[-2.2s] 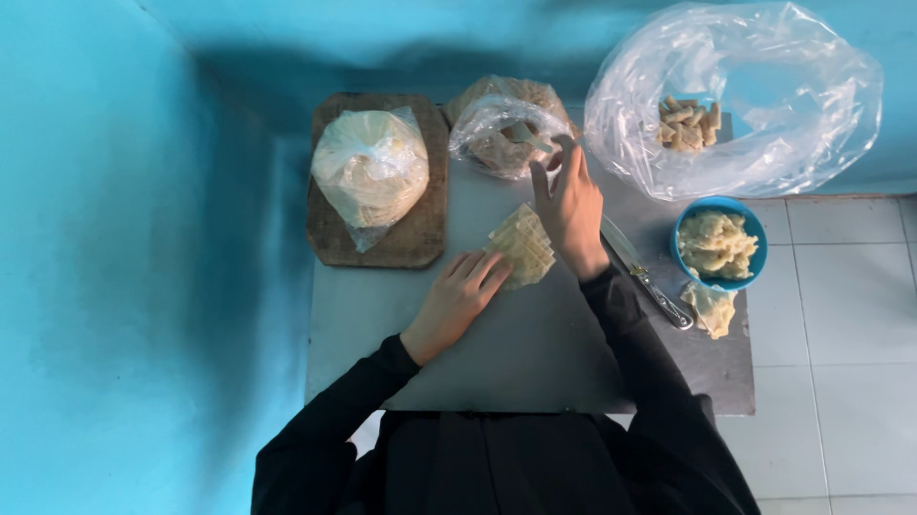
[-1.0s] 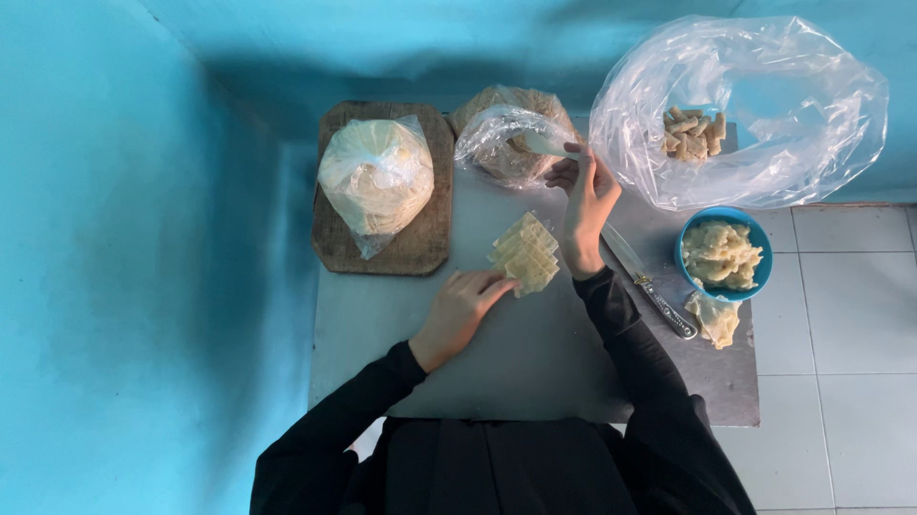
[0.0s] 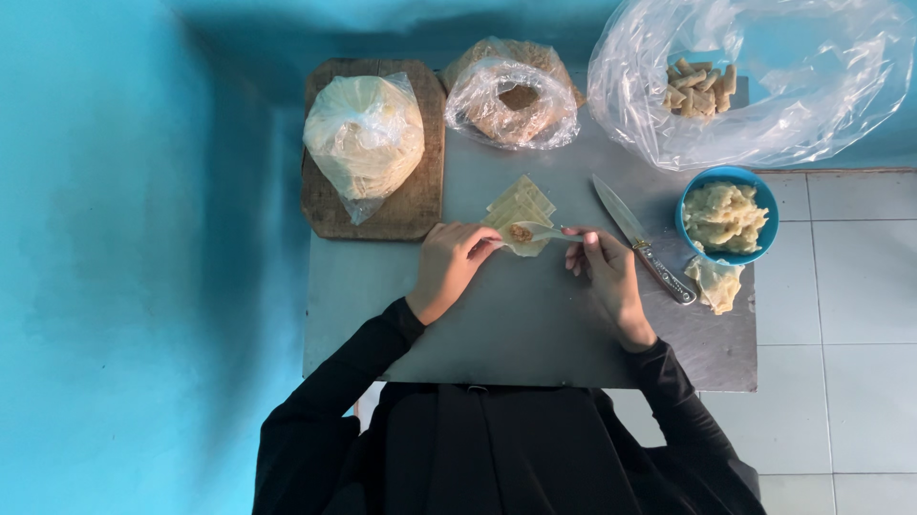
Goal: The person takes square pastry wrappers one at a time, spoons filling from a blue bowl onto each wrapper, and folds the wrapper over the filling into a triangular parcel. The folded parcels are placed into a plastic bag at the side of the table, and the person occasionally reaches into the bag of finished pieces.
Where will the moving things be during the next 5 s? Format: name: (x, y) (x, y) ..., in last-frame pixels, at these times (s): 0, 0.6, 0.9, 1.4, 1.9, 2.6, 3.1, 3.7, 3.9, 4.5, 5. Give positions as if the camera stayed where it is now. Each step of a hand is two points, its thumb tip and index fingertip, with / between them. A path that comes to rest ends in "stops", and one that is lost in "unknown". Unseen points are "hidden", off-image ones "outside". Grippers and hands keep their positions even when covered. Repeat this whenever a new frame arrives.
pale plastic spoon: (546, 233) (540, 240) (540, 241) (545, 236) (553, 249) (570, 151) (529, 101) stops
left hand: (496, 246)/(494, 238) (501, 245)/(500, 236) (500, 245)/(498, 238) (501, 247)/(498, 238) (498, 251)/(501, 231) (500, 250)/(497, 221) (507, 244)/(500, 221) (507, 246)/(506, 238) (508, 250)/(508, 239) (501, 263)/(513, 243) (501, 268)/(511, 249)
right hand: (588, 234)/(565, 233) (570, 264)/(557, 251) (569, 265)/(557, 254) (576, 263)/(568, 255) (604, 245)/(579, 243) (612, 171)/(592, 159) (539, 124)/(548, 96) (544, 248)/(553, 236) (544, 247)/(552, 237) (532, 247)/(539, 230) (532, 258)/(531, 244)

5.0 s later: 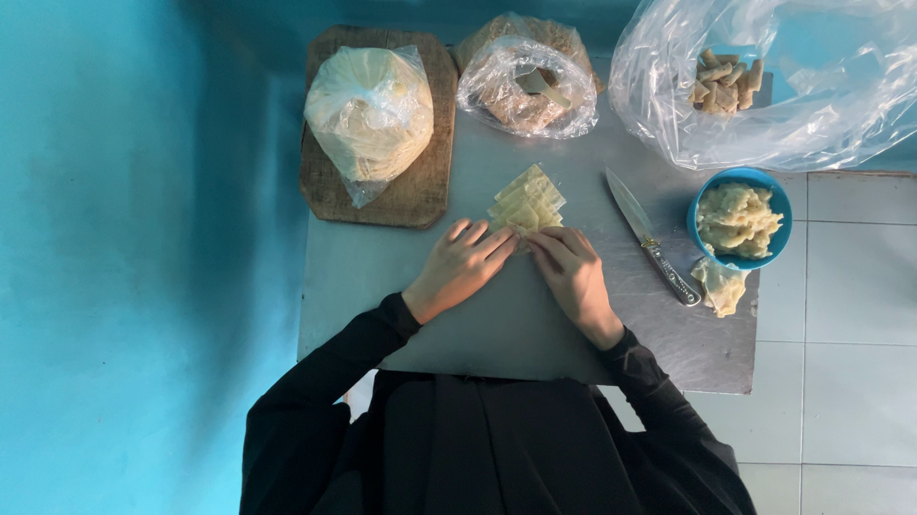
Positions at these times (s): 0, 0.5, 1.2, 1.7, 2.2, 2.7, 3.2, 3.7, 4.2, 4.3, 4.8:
left hand: (502, 257)/(513, 238) (501, 256)/(517, 232) (513, 262)/(514, 236) (513, 240)/(511, 230) (511, 237)/(507, 206) (508, 234)/(508, 230) (511, 243)/(508, 232) (511, 242)/(509, 229) (510, 238)/(513, 226) (511, 236)/(511, 226) (512, 228)/(509, 221)
right hand: (534, 249)/(534, 235) (533, 251)/(532, 234) (546, 263)/(531, 238) (532, 235)/(535, 222) (532, 234)/(540, 216) (535, 232)/(533, 222) (537, 251)/(532, 229) (530, 247)/(530, 227) (534, 246)/(530, 228) (535, 243)/(531, 226) (534, 223)/(536, 215)

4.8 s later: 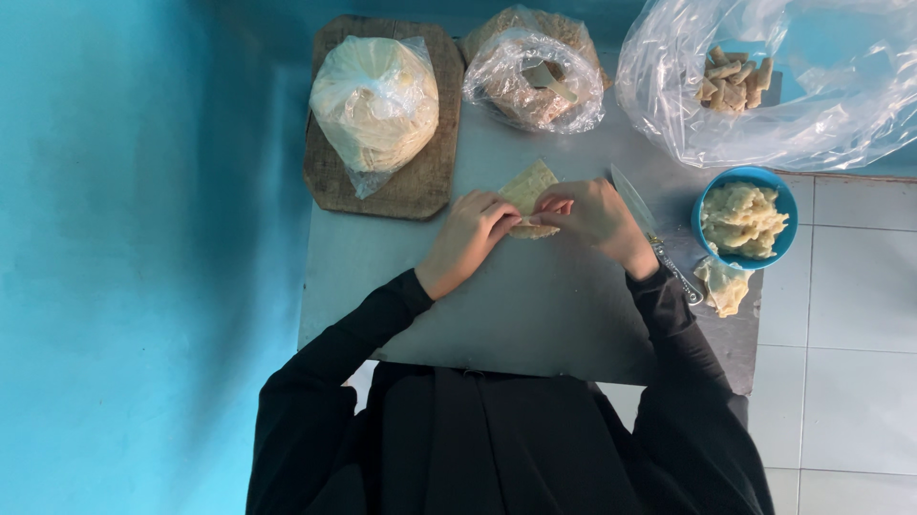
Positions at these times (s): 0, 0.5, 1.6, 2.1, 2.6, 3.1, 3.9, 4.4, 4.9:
square yellow pastry wrapper: (527, 217) (527, 216) (527, 214) (529, 212) (530, 210) (530, 209) (531, 202) (531, 198) (532, 194)
left hand: (515, 223)/(512, 217) (513, 234)/(520, 217) (517, 227)/(516, 217) (518, 218)/(515, 211) (520, 225)/(520, 213) (522, 216)/(519, 206) (522, 215)/(520, 203) (521, 213)/(520, 198) (515, 211)/(520, 185)

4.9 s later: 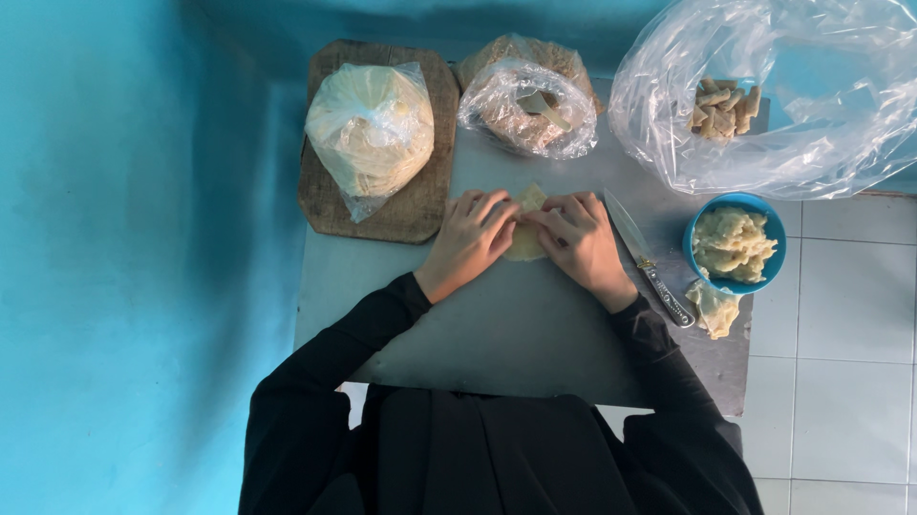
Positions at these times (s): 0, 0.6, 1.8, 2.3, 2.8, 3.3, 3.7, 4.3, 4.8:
pale plastic spoon: (546, 110) (546, 110) (546, 110) (546, 110) (537, 106) (540, 104) (559, 110) (576, 172) (564, 228)
square yellow pastry wrapper: (526, 213) (525, 202) (722, 126) hidden hidden hidden hidden hidden hidden
left hand: (509, 230)/(515, 205) (503, 243)/(504, 231) (489, 254)/(487, 240) (487, 249)/(497, 236) (492, 254)/(505, 242) (499, 258)/(504, 246) (496, 257)/(502, 245) (502, 247)/(500, 240) (507, 243)/(503, 234)
right hand: (540, 230)/(528, 213) (541, 217)/(529, 194) (702, 124)/(721, 108) (554, 146)/(579, 115) (543, 109)/(540, 93) (568, 105)/(549, 96) (590, 123)/(572, 112) (629, 180)/(603, 170) (603, 228)/(583, 224)

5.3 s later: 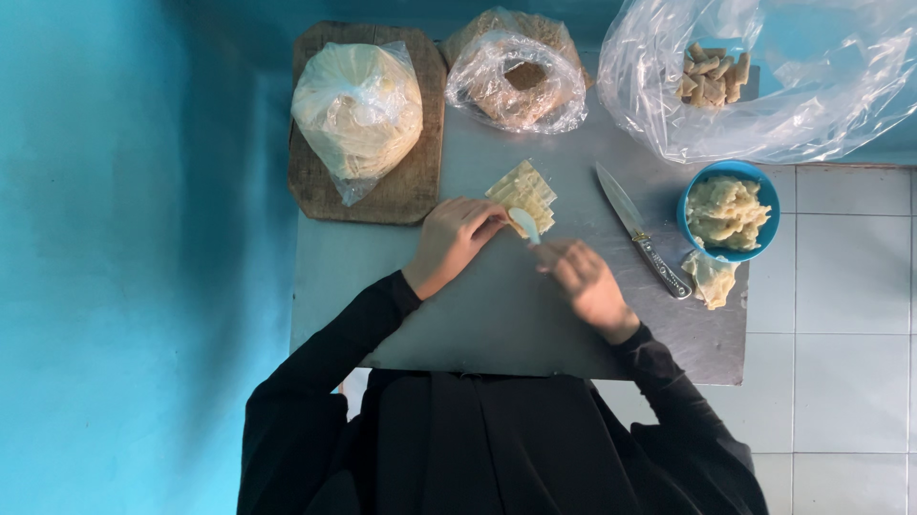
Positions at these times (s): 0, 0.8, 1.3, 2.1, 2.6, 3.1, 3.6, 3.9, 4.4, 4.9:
pale plastic spoon: (530, 230) (534, 232) (549, 213) (557, 190) (530, 81) stops
right hand: (546, 266)/(537, 244) (550, 273)/(545, 257) (597, 204)/(575, 206) (611, 184)/(588, 182) (541, 103)/(536, 84) (547, 217)/(556, 203) (543, 230)/(553, 220) (520, 231)/(532, 220) (528, 238)/(528, 221) (529, 236)/(529, 221)

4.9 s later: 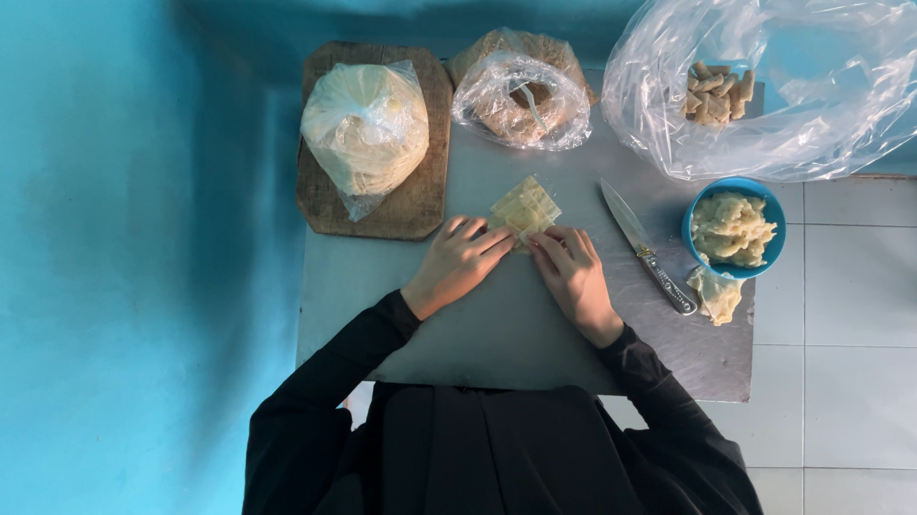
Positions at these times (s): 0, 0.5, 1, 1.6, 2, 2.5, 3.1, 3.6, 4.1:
left hand: (497, 252)/(510, 238) (495, 250)/(515, 234) (505, 256)/(513, 236) (516, 242)/(509, 237) (513, 237)/(510, 227) (513, 235)/(505, 210) (512, 236)/(512, 226) (496, 236)/(507, 221) (510, 244)/(507, 228)
right hand: (534, 250)/(534, 234) (534, 250)/(535, 234) (549, 266)/(531, 242) (536, 238)/(539, 227) (533, 234)/(537, 222) (533, 232)/(546, 217) (539, 232)/(535, 222) (534, 229)/(533, 217) (538, 246)/(536, 228)

